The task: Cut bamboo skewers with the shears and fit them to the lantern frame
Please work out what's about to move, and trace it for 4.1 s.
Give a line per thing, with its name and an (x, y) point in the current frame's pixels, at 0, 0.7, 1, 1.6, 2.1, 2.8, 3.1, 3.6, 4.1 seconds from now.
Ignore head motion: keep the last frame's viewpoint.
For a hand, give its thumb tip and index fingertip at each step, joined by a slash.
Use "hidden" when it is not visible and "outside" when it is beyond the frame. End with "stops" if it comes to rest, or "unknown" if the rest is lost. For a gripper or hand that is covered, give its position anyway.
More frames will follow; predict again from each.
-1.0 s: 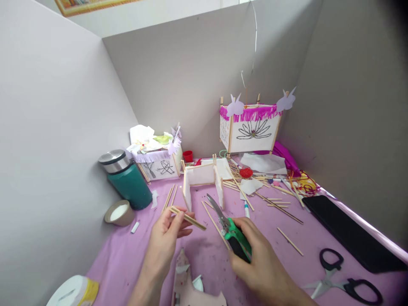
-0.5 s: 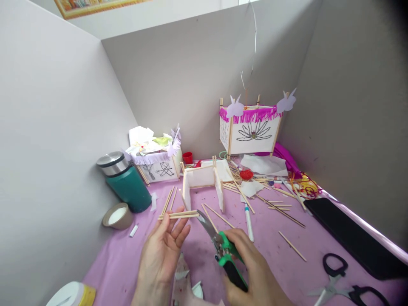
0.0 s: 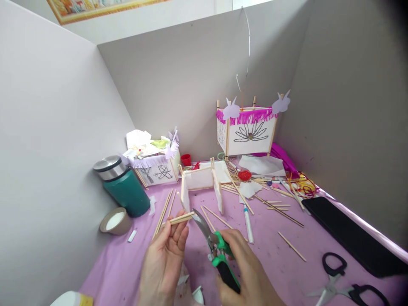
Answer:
green-handled shears: (217, 250) (217, 251) (230, 238) (234, 239) (234, 241) stops
bunch of short bamboo skewers: (180, 219) (175, 220) (178, 221) (199, 237) (205, 242) (204, 244) stops
left hand: (172, 225)/(175, 212) (167, 226)/(169, 215) (170, 219)/(173, 215) (202, 231)/(206, 233) (209, 234)/(214, 237) (209, 237)/(215, 241) (209, 239)/(216, 240) (211, 240)/(215, 251) (212, 240)/(213, 252)
right hand: (226, 271)/(215, 236) (224, 271)/(213, 250) (231, 255)/(225, 237) (242, 259)/(231, 235) (254, 260)/(235, 238) (250, 258)/(231, 236) (249, 261)/(231, 238) (251, 262)/(230, 237) (251, 258)/(232, 236)

